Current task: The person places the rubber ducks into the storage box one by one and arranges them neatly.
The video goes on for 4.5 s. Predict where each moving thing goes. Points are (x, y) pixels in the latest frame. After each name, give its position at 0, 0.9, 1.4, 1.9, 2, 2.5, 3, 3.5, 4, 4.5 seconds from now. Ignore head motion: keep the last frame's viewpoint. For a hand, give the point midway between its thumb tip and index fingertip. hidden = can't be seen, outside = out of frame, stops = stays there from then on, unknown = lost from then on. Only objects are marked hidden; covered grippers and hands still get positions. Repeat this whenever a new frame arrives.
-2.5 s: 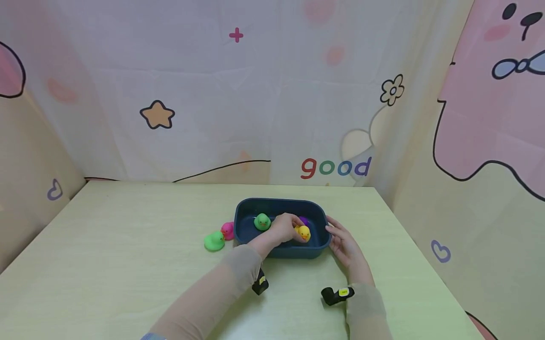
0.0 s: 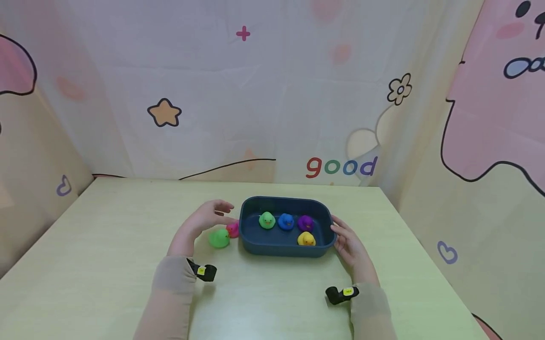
green rubber duck: (220, 239) (220, 238) (215, 233) (214, 229) (214, 228) (214, 229) (215, 227) (213, 222) (210, 215) (219, 202)
left hand: (241, 211) (231, 235) (225, 229) (223, 224) (223, 223) (222, 223) (224, 224) (223, 216) (221, 210) (228, 200)

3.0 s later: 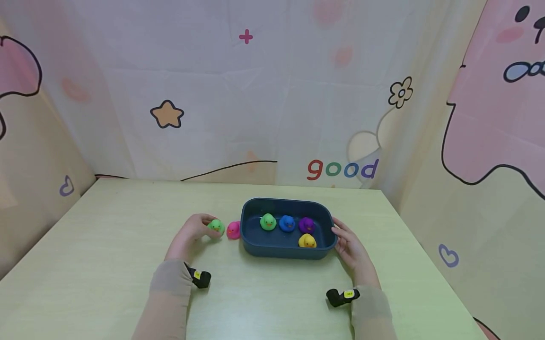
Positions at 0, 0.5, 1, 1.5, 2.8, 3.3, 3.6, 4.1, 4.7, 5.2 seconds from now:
green rubber duck: (216, 228) (214, 223) (212, 216) (220, 203) (280, 209) (288, 226) (288, 233) (288, 239) stops
left hand: (225, 225) (224, 218) (222, 211) (229, 201) (284, 205) (292, 222) (293, 229) (292, 235) (289, 231) (263, 206)

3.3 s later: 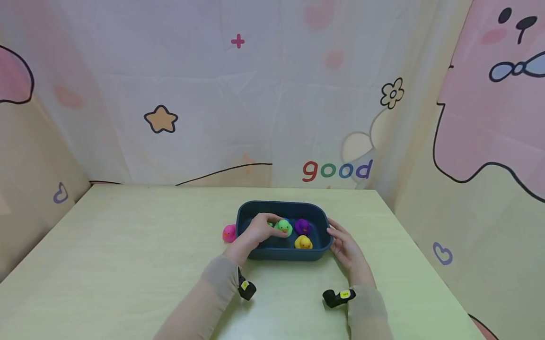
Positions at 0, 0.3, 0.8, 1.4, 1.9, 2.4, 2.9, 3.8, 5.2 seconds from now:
green rubber duck: (284, 228) (284, 234) (284, 240) stops
pink rubber duck: (229, 233) (229, 233) (229, 233) (229, 233) (229, 233) (229, 233) (229, 234) (225, 226) (240, 208)
left hand: (288, 224) (289, 230) (288, 236) (284, 233) (258, 209) (238, 215) (237, 228) (234, 221) (247, 204)

